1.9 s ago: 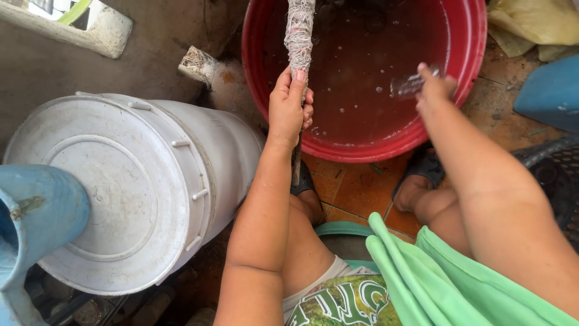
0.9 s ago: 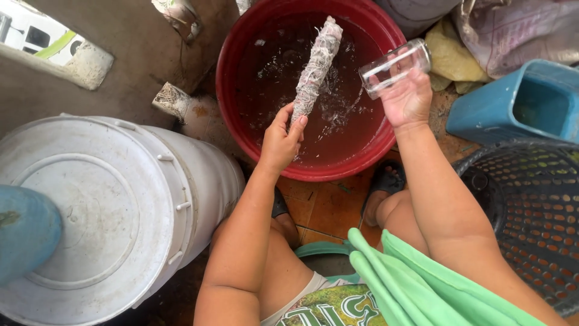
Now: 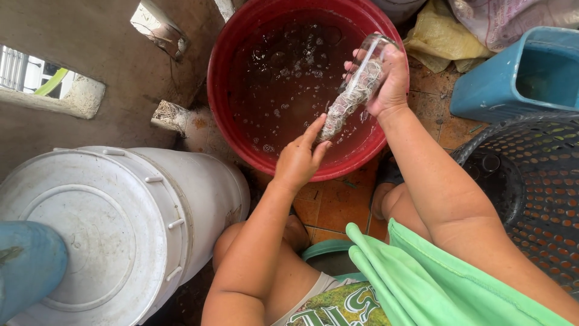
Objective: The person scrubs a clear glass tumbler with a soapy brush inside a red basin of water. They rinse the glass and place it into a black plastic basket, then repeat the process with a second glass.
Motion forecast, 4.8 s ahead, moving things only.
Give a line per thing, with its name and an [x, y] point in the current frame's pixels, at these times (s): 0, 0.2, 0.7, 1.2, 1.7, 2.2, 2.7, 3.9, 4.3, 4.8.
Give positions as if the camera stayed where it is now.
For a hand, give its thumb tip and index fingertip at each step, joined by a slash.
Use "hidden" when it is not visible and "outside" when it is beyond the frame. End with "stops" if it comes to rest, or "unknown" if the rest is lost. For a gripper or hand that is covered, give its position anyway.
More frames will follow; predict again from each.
string-wrapped bottle brush: [340, 110] [341, 119] [336, 107] [352, 93] [332, 96] [367, 105] [345, 96] [363, 102] [347, 119] [358, 115]
clear glass tumbler: [369, 67] [364, 66] [393, 56] [388, 68] [390, 71] [411, 56] [382, 75] [399, 68] [427, 52] [390, 67]
left hand: [327, 145]/[324, 116] [329, 139]/[340, 133] [330, 146]/[321, 110] [352, 138]/[340, 103] [331, 129]/[317, 96] [362, 150]/[353, 113] [346, 128]/[333, 97] [357, 144]/[348, 106] [338, 149]/[330, 128] [345, 143]/[349, 134]
right hand: [386, 49]/[367, 45] [393, 38]/[366, 45] [405, 33]/[417, 43] [383, 48]/[405, 43] [408, 62]/[397, 44] [416, 38]/[420, 35] [373, 63]/[387, 54] [407, 49]/[396, 60] [463, 30]/[436, 34] [411, 41]/[391, 49]

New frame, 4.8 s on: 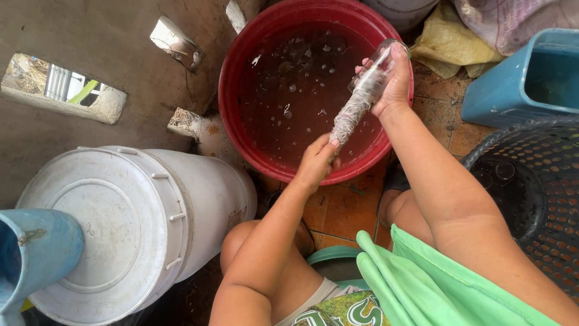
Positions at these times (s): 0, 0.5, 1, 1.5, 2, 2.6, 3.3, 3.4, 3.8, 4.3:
string-wrapped bottle brush: [349, 118] [340, 116] [344, 114] [322, 121] [332, 96] [324, 98] [344, 111] [338, 102] [319, 92] [322, 120]
clear glass tumbler: [378, 71] [376, 66] [374, 68] [398, 54] [371, 69] [363, 76] [377, 68] [368, 73] [357, 81] [342, 64]
left hand: [336, 144]/[342, 136] [324, 144]/[323, 117] [330, 145]/[328, 117] [310, 144]/[310, 122] [335, 129]/[320, 98] [326, 128]/[312, 103] [342, 149]/[330, 116] [339, 140]/[325, 109] [325, 125]/[307, 98] [318, 140]/[320, 126]
right hand: [395, 46]/[379, 54] [387, 44]/[374, 47] [380, 44]/[365, 56] [412, 34]/[413, 32] [357, 60]/[379, 51] [360, 63]/[366, 53] [373, 50]/[379, 55] [366, 53]/[375, 59] [355, 63]/[354, 68] [346, 65]/[361, 51]

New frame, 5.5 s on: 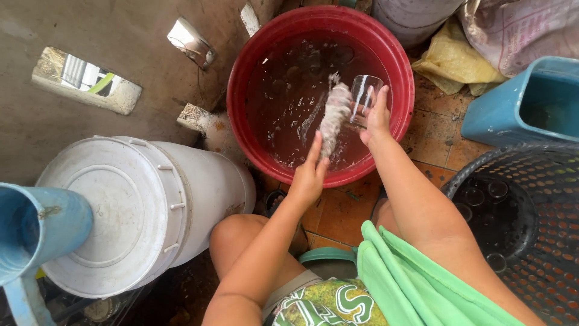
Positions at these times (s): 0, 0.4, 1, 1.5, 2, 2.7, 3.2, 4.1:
string-wrapped bottle brush: [332, 127] [304, 105] [333, 135] [333, 130] [342, 146] [333, 131] [334, 131] [340, 136]
clear glass tumbler: [365, 101] [340, 111] [357, 103] [349, 117] [354, 108] [348, 109] [353, 103] [358, 111]
left hand: [326, 160]/[318, 133] [306, 136]/[300, 108] [327, 169]/[322, 140] [334, 158]/[333, 138] [335, 178]/[341, 154] [331, 161]/[334, 139] [328, 164]/[328, 138] [329, 165]/[336, 146]
right hand: [388, 87]/[371, 90] [361, 89]/[344, 93] [373, 89]/[356, 88] [361, 95]/[347, 100] [372, 86]/[346, 92] [360, 91]/[344, 93] [369, 89]/[348, 89] [375, 88]/[350, 101]

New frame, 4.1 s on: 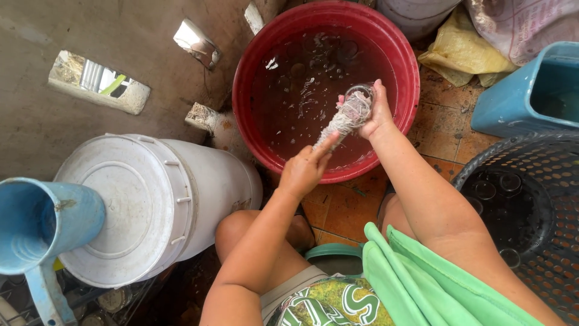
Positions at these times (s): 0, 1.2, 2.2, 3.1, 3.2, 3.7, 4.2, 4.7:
string-wrapped bottle brush: [339, 127] [331, 125] [311, 114] [307, 101] [298, 101] [316, 106] [305, 108] [307, 144]
clear glass tumbler: [359, 102] [362, 89] [352, 91] [349, 103] [350, 101] [333, 115] [347, 95] [355, 70]
left hand: [329, 156]/[336, 136] [319, 161]/[325, 138] [312, 152]/[308, 127] [308, 135]/[297, 107] [299, 130]/[289, 104] [320, 142]/[315, 120] [307, 138]/[301, 114] [304, 156]/[299, 154]
right hand: [375, 79]/[352, 93] [377, 69]/[367, 83] [376, 70]/[360, 65] [370, 88]/[331, 83] [373, 85]/[337, 79] [341, 93]/[323, 97] [356, 89]/[340, 88] [372, 66]/[367, 73]

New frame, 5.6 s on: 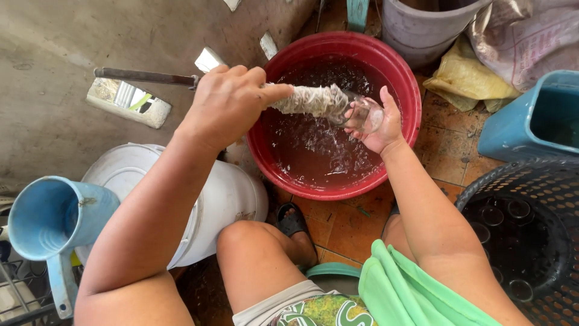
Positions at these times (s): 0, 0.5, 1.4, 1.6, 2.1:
string-wrapped bottle brush: [289, 99] [319, 120] [313, 133] [315, 140] [314, 133]
left hand: [264, 95]/[287, 89] [286, 131]/[295, 103] [273, 167]/[274, 133] [269, 174]/[272, 180] [272, 153]/[272, 131]
right hand: [386, 88]/[355, 107] [387, 88]/[360, 105] [383, 85]/[368, 92] [385, 88]/[370, 96] [379, 87]/[359, 100]

